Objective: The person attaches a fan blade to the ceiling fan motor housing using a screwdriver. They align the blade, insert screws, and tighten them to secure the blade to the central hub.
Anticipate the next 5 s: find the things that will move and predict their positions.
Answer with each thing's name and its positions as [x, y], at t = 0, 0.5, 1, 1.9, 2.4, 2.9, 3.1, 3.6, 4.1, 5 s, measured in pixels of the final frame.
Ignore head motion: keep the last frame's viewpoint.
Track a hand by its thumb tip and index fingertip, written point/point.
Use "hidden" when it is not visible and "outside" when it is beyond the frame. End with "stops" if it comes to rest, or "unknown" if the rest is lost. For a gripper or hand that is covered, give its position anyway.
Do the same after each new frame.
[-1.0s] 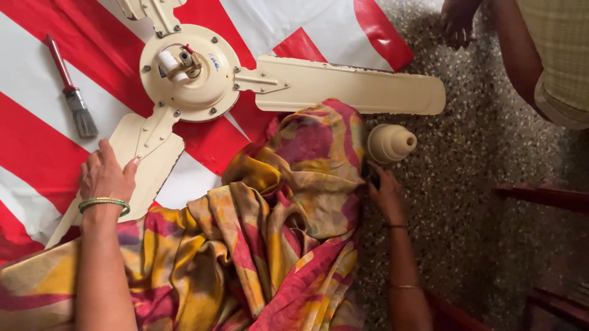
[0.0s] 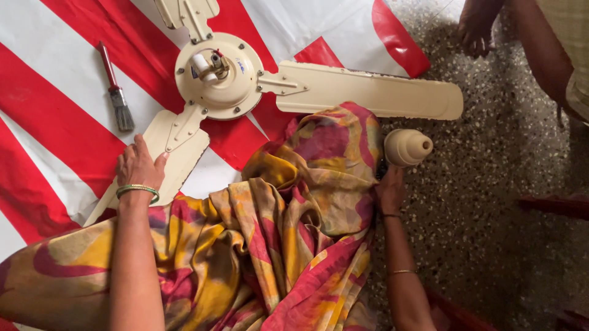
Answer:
black-handled screwdriver: hidden [396, 196] [403, 193] [426, 151] [401, 99] [268, 67] [262, 73] [267, 75] [264, 73] [271, 71]
left hand: [166, 155]/[135, 135] [163, 155]/[130, 135] [164, 156]/[130, 136] [171, 159]/[137, 139] [172, 161]/[138, 142] [170, 164]/[137, 145] stops
right hand: [381, 178]/[392, 161] [384, 193]/[394, 190] [392, 187]/[400, 189] [412, 147]/[420, 143] [381, 95]/[387, 91] [260, 59]/[261, 48] [259, 67]/[260, 57] [266, 69]/[268, 57] [263, 67]/[265, 56] [261, 71]/[276, 57]

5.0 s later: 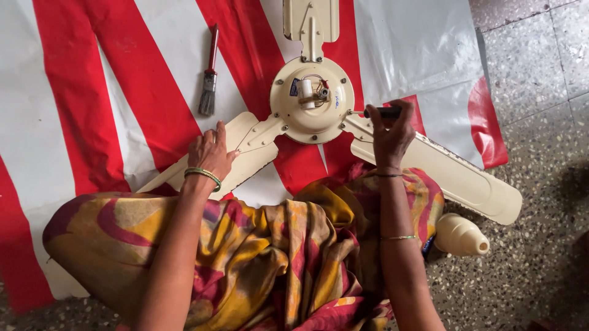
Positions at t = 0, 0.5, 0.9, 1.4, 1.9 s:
black-handled screwdriver: [379, 112] [374, 112] [381, 120] [372, 125] [367, 127]
right hand: [369, 107]/[391, 102] [370, 112]/[386, 99] [374, 119]/[401, 105] [366, 124]/[386, 108] [363, 127]/[379, 110]

